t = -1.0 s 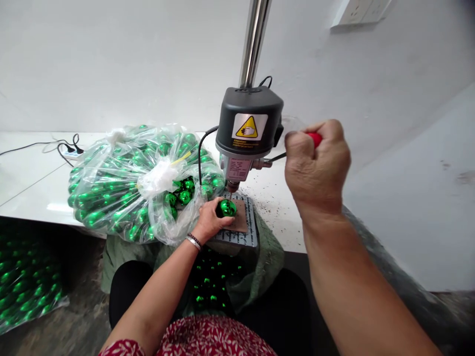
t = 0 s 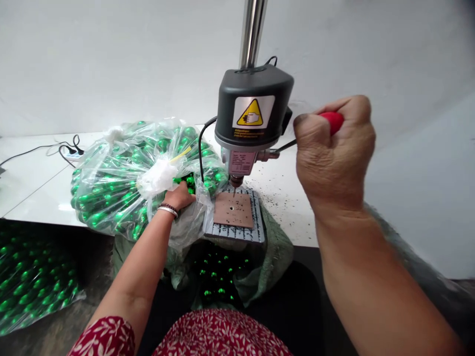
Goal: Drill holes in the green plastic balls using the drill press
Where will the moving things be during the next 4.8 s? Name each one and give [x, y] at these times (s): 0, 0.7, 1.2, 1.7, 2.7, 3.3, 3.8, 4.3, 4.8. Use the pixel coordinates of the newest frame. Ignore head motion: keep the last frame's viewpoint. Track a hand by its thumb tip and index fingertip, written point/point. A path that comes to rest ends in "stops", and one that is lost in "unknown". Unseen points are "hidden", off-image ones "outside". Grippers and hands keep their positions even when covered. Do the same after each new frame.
drill press lever with red knob: [329, 123] [329, 122] [327, 120] [326, 137] [302, 193] [328, 119] stops
shiny green plastic ball: hidden [218, 200] [227, 201] [232, 203] [233, 204] [221, 241] hidden hidden hidden
shiny green plastic ball: hidden hidden hidden hidden hidden hidden hidden [193, 197] [222, 199]
left hand: [196, 196]/[188, 189] [220, 203]/[217, 195] [233, 207]/[227, 195] [238, 212]/[230, 193] [238, 213]/[232, 196] [222, 251]/[224, 224] [168, 215]/[170, 210] [195, 199]/[195, 190] [229, 207]/[222, 193]
right hand: [303, 117]/[311, 121] [300, 115]/[314, 121] [303, 110]/[311, 119] [302, 126]/[310, 134] [287, 183]/[290, 184] [304, 112]/[307, 123] [304, 112]/[307, 121] [299, 115]/[310, 119] [298, 113]/[314, 119]

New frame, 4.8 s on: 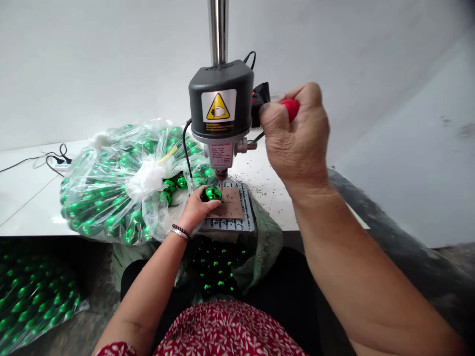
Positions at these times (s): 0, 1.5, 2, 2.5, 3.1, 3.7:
drill press lever with red knob: [289, 109] [288, 130] [288, 143] [285, 158] [275, 182] [289, 115]
shiny green plastic ball: [212, 195] [222, 198] [223, 198] [223, 197] [223, 198] [217, 223]
left hand: [219, 201]/[212, 188] [229, 204]/[222, 192] [230, 205]/[222, 192] [230, 205]/[223, 193] [230, 205]/[223, 194] [222, 235]/[218, 211]
right hand: [264, 105]/[278, 110] [265, 122]/[276, 127] [265, 135]/[276, 139] [268, 150]/[274, 154] [261, 172]/[268, 173] [266, 115]/[276, 118]

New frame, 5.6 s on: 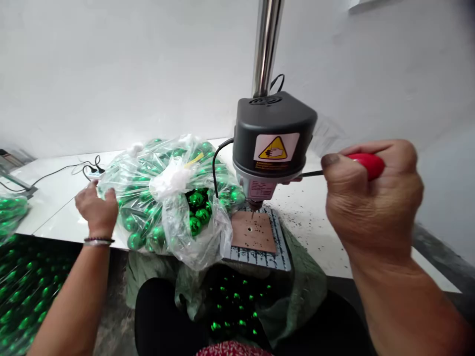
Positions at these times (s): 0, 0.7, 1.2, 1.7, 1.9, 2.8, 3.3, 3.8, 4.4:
drill press lever with red knob: [364, 166] [365, 167] [362, 165] [363, 165] [362, 164] [365, 176] [362, 196] [354, 213] [357, 202]
shiny green plastic ball: hidden [216, 226] [242, 224] [245, 223] [243, 222] [252, 226] stops
left hand: [120, 191]/[111, 182] [211, 225]/[211, 209] [248, 232]/[241, 215] [252, 228]/[247, 215] [250, 225]/[245, 214] [258, 236]/[254, 217] stops
right hand: [329, 158]/[339, 161] [331, 158]/[344, 161] [329, 153]/[342, 161] [332, 152]/[337, 160] [331, 154]/[336, 159] [331, 165]/[342, 172] [331, 185]/[339, 192] [328, 200]/[335, 206] [331, 188]/[335, 192]

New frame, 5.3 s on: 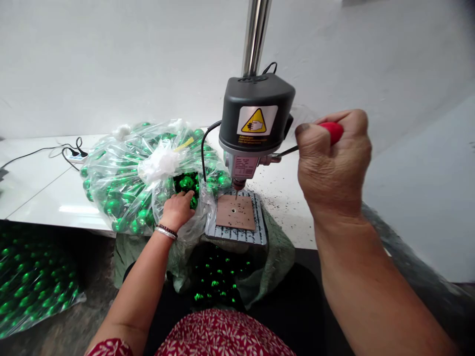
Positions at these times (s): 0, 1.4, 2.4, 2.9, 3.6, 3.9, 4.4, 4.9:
drill press lever with red knob: [330, 133] [329, 133] [327, 132] [328, 137] [317, 180] [310, 191] [303, 201] [328, 131]
shiny green plastic ball: hidden [230, 203] [228, 203] [235, 207] [235, 207] [235, 208] [234, 208] [229, 235]
left hand: [190, 210]/[193, 194] [234, 207]/[228, 194] [233, 205]/[227, 196] [240, 214]/[235, 199] [239, 215]/[235, 200] [239, 216]/[235, 201] [240, 216]/[235, 200] [225, 241]/[225, 215]
right hand: [301, 127]/[313, 132] [299, 125]/[315, 133] [301, 123]/[314, 130] [302, 128]/[312, 136] [298, 169]/[306, 176] [293, 180]/[297, 185] [288, 189]/[294, 188] [300, 127]/[312, 134]

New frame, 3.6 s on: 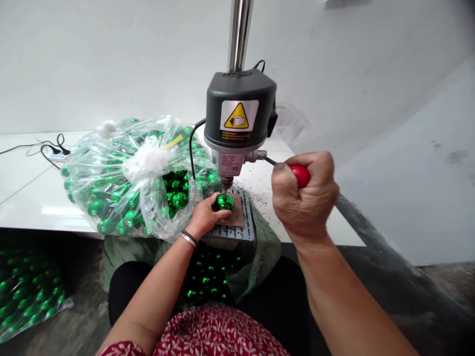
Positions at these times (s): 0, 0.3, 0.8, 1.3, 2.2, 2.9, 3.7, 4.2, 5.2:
drill press lever with red knob: [298, 175] [292, 186] [285, 196] [309, 126] [309, 126] [308, 128] [306, 129] [308, 128] [300, 168]
shiny green plastic ball: [224, 204] [224, 204] [224, 204] [218, 232] hidden hidden hidden hidden hidden
shiny green plastic ball: hidden hidden hidden hidden [205, 199] [216, 207] [215, 199] [221, 200] [224, 203]
left hand: [228, 212]/[224, 197] [228, 212]/[225, 197] [229, 212]/[225, 197] [213, 238]/[214, 212] [200, 196]/[205, 188] [218, 214]/[219, 196] [220, 202]/[215, 191] [227, 206]/[221, 192] [230, 212]/[225, 196]
right hand: [281, 165]/[288, 171] [276, 176]/[280, 181] [272, 184]/[277, 184] [283, 122]/[294, 129] [284, 120]/[296, 127] [286, 117]/[292, 125] [288, 114]/[292, 126] [286, 118]/[296, 128] [282, 162]/[289, 166]

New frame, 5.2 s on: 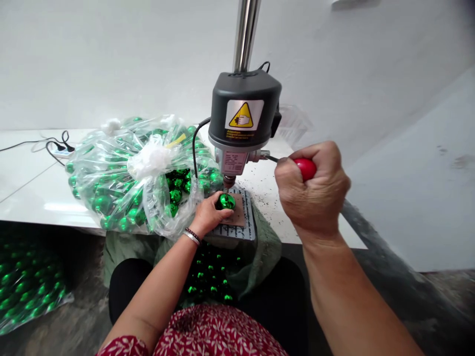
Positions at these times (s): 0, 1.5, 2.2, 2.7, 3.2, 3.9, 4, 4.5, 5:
drill press lever with red knob: [304, 168] [312, 131] [311, 131] [311, 131] [310, 119] [312, 119] [312, 118] [313, 120] [311, 148]
shiny green plastic ball: hidden hidden [201, 196] [212, 204] [218, 203] [218, 199] [219, 198] [225, 202] [225, 203]
left hand: [231, 212]/[226, 196] [178, 200]/[183, 194] [201, 200]/[201, 183] [218, 211]/[209, 193] [221, 211]/[221, 194] [224, 202]/[217, 194] [224, 202]/[218, 194] [230, 210]/[225, 195] [230, 211]/[228, 198]
right hand: [285, 162]/[292, 167] [283, 128]/[299, 132] [289, 123]/[300, 132] [289, 123]/[295, 131] [289, 111]/[303, 120] [289, 109]/[307, 120] [288, 109]/[307, 120] [287, 112]/[304, 122] [290, 140]/[299, 147]

